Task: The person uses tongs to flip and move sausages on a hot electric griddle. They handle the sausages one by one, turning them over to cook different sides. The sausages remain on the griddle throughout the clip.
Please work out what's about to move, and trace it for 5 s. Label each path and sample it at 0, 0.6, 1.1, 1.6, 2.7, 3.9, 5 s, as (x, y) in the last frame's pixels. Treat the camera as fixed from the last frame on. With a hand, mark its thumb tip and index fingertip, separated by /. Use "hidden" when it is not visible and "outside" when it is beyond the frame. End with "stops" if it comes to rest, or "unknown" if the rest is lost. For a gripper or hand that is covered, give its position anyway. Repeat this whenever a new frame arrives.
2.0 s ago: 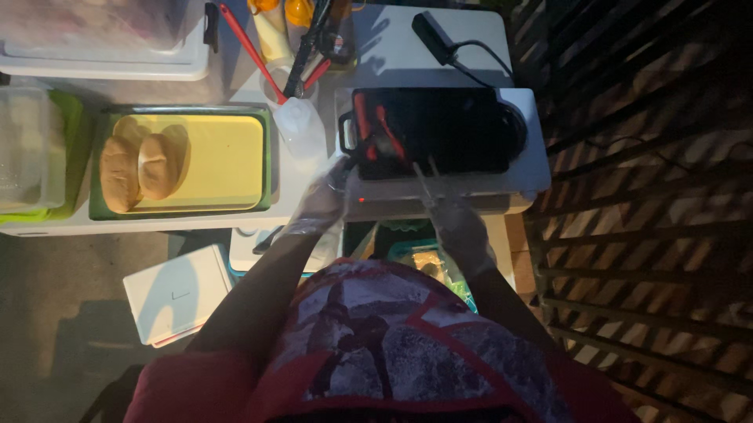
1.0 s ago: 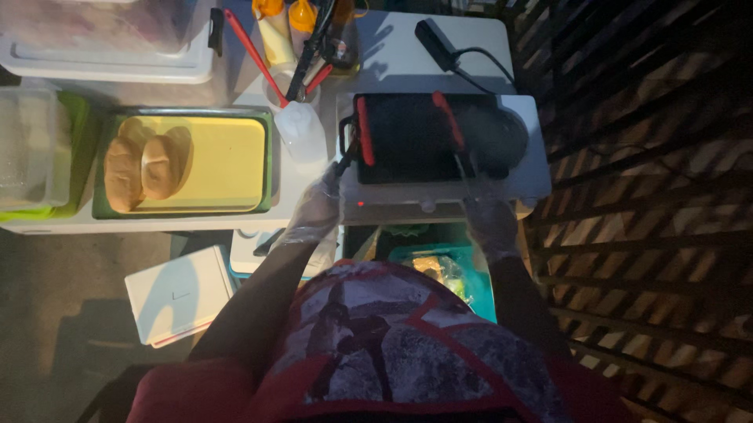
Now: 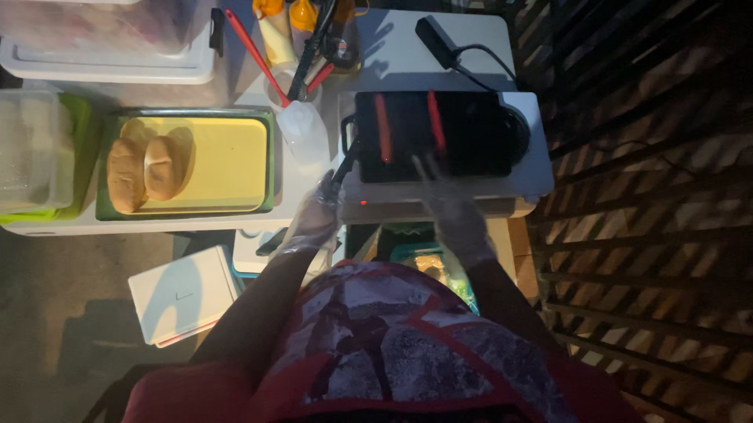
metal tongs with black tips: (424, 167) (436, 161) (431, 161) (428, 164) (442, 147) (489, 121) (517, 154)
black knife: (347, 161) (350, 161) (351, 161) (352, 164) (341, 155) (350, 167) (367, 176)
red sausage: (384, 129) (405, 126) (417, 124) (393, 128) (397, 138) (389, 172) (389, 172)
red sausage: (437, 121) (437, 121) (437, 121) (437, 121) (437, 121) (437, 121) (448, 162)
left hand: (328, 181)/(337, 173) (339, 191)/(335, 177) (342, 187)/(336, 171) (345, 187)/(344, 173) (325, 174)/(335, 167) (342, 188)/(347, 168) (358, 195)/(356, 175)
right hand: (431, 208)/(425, 195) (449, 213)/(439, 197) (443, 205)/(434, 195) (440, 211)/(429, 194) (473, 169)/(472, 161) (517, 147)/(525, 137) (568, 147)/(556, 135)

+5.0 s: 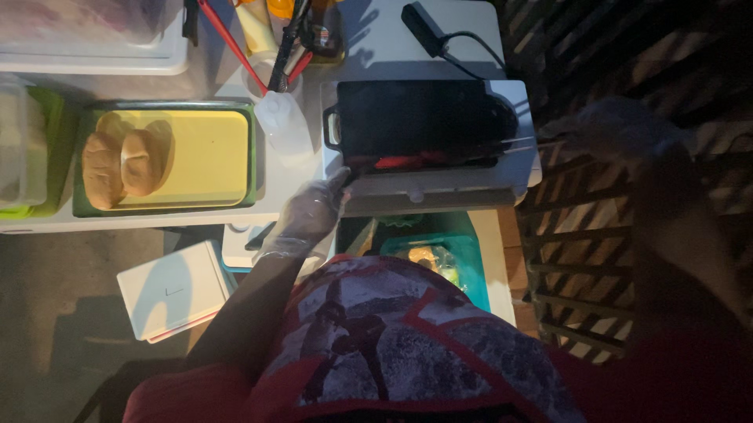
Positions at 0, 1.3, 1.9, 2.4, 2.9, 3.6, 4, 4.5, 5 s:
metal tongs with black tips: (508, 146) (438, 163) (394, 171) (435, 149) (452, 155) (470, 166) (479, 162) (511, 165) (480, 149)
black knife: (356, 172) (325, 168) (356, 167) (369, 145) (343, 169) (314, 150) (314, 140) (321, 135) (310, 145)
left hand: (348, 191)/(345, 170) (310, 201)/(315, 199) (343, 178)/(347, 170) (351, 181)/(356, 173) (335, 193)/(340, 184) (307, 193)/(311, 196) (304, 184)/(311, 180) (305, 177)/(317, 170) (295, 177)/(301, 172)
right hand: (558, 138)/(546, 126) (484, 190)/(475, 175) (431, 211)/(426, 196) (457, 200)/(452, 188) (479, 208)/(473, 189) (428, 198)/(442, 183) (466, 174)/(471, 165) (474, 190)/(493, 193) (479, 179)/(494, 163)

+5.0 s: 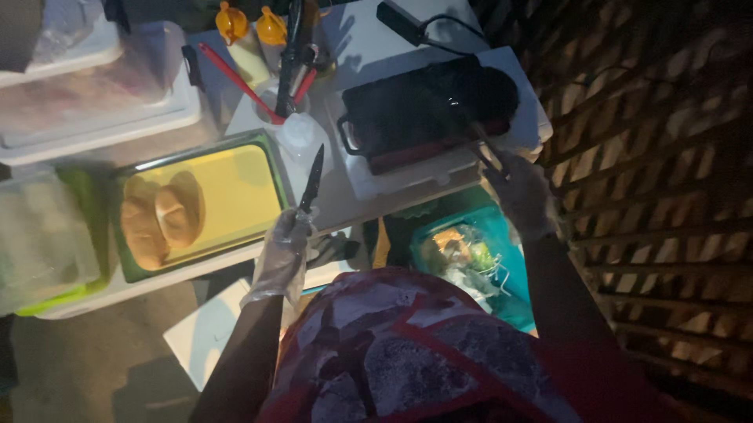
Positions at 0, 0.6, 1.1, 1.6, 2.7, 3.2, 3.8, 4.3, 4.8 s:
metal tongs with black tips: (480, 141) (454, 152) (441, 150) (433, 136) (406, 170) (435, 158) (390, 160) (471, 140) (476, 149)
black knife: (313, 182) (315, 185) (320, 195) (324, 190) (327, 186) (332, 186) (329, 187) (327, 176) (349, 169)
red sausage: (402, 157) (402, 157) (383, 172) (372, 139) (380, 133) (378, 136) (361, 131) (337, 147) (337, 147)
left hand: (307, 217)/(311, 210) (313, 224)/(318, 220) (322, 231)/(324, 227) (323, 230)/(327, 226) (326, 223)/(330, 222) (330, 220)/(335, 222) (328, 223)/(333, 221) (323, 209)/(326, 204) (351, 189)/(345, 180)
right hand: (487, 171)/(498, 151) (482, 169)/(488, 139) (477, 147)/(472, 131) (463, 148)/(465, 146) (424, 196)/(420, 211) (454, 193)/(453, 183) (407, 197)/(407, 182) (496, 175)/(496, 158) (504, 189)/(498, 180)

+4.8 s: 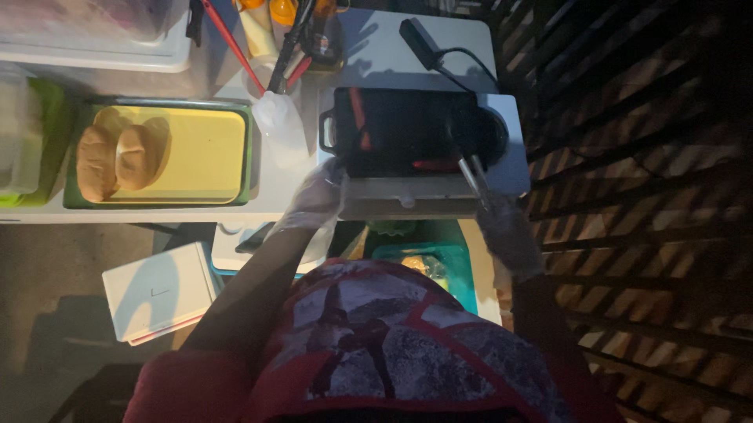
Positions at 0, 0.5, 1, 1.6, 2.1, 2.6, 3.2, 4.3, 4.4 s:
metal tongs with black tips: (469, 170) (378, 157) (379, 163) (388, 163) (394, 165) (414, 162) (394, 166) (501, 172) (502, 167)
black knife: (346, 153) (314, 156) (323, 156) stops
red sausage: (360, 120) (360, 120) (349, 119) (363, 120) (385, 118) (368, 125) (366, 121) (460, 112) (460, 112)
left hand: (343, 173)/(339, 163) (315, 189)/(320, 174) (311, 191)/(315, 179) (314, 189)/(320, 178) (311, 176)/(320, 169) (316, 192)/(322, 177) (312, 190)/(318, 179) (315, 186)/(320, 173) (310, 191)/(317, 174)
right hand: (484, 215)/(482, 205) (386, 194)/(396, 173) (383, 196)/(391, 177) (392, 197)/(392, 175) (411, 195)/(392, 193) (415, 202)/(387, 200) (407, 203)/(405, 196) (527, 197)/(530, 185) (537, 190)/(537, 177)

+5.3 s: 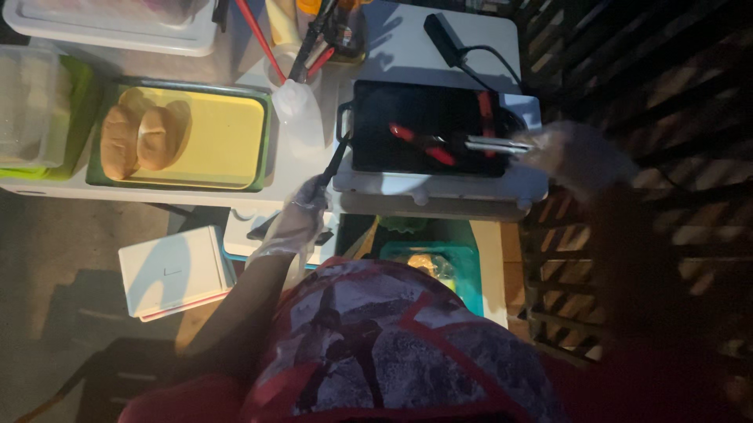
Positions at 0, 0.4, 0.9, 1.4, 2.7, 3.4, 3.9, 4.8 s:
metal tongs with black tips: (485, 145) (457, 131) (431, 156) (400, 171) (406, 170) (427, 171) (408, 160) (433, 162)
black knife: (335, 161) (335, 159) (337, 157) (336, 160) (345, 157) (344, 158) (348, 154) (353, 149)
red sausage: (422, 145) (395, 116) (395, 116) (389, 121) (392, 123) (401, 124) (380, 123) (408, 120)
left hand: (321, 196)/(327, 178) (323, 197)/(327, 183) (324, 199)/(331, 181) (327, 193)/(334, 177) (331, 190)/(338, 177) (327, 185)/(333, 179) (332, 185)/(339, 177) (345, 169)/(348, 160)
right hand: (515, 165)/(513, 150) (470, 150)/(471, 147) (453, 174)/(446, 176) (418, 196)/(404, 208) (407, 225)/(405, 196) (436, 211)/(409, 210) (413, 201)/(411, 194) (436, 205)/(430, 196)

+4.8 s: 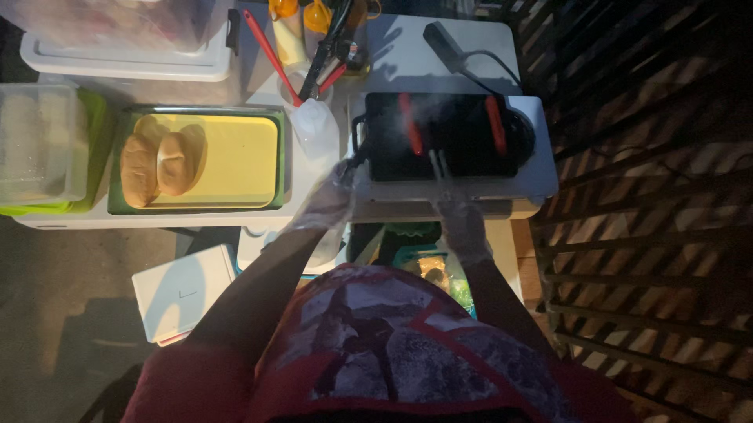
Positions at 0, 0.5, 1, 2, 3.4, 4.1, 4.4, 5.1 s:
metal tongs with black tips: (439, 163) (442, 161) (457, 178) (459, 173) (430, 176) (414, 174) (447, 170) (421, 189)
black knife: (359, 156) (373, 140) (372, 156) (373, 158) (366, 162) (354, 158) (353, 161) (354, 151)
red sausage: (411, 125) (395, 124) (427, 132) (439, 135) (413, 130) (392, 128) stops
left hand: (353, 177)/(355, 168) (370, 152)/(371, 158) (372, 167)/(364, 153) (376, 167)/(370, 162) (366, 175)/(365, 170) (356, 169)/(347, 174) (346, 172)/(347, 174) (341, 165)/(350, 154)
right hand: (444, 205)/(438, 197) (448, 202)/(440, 194) (457, 222)/(455, 207) (458, 209)/(460, 196) (434, 215)/(438, 196) (440, 208)/(415, 204) (451, 216)/(454, 211) (434, 227)/(445, 203)

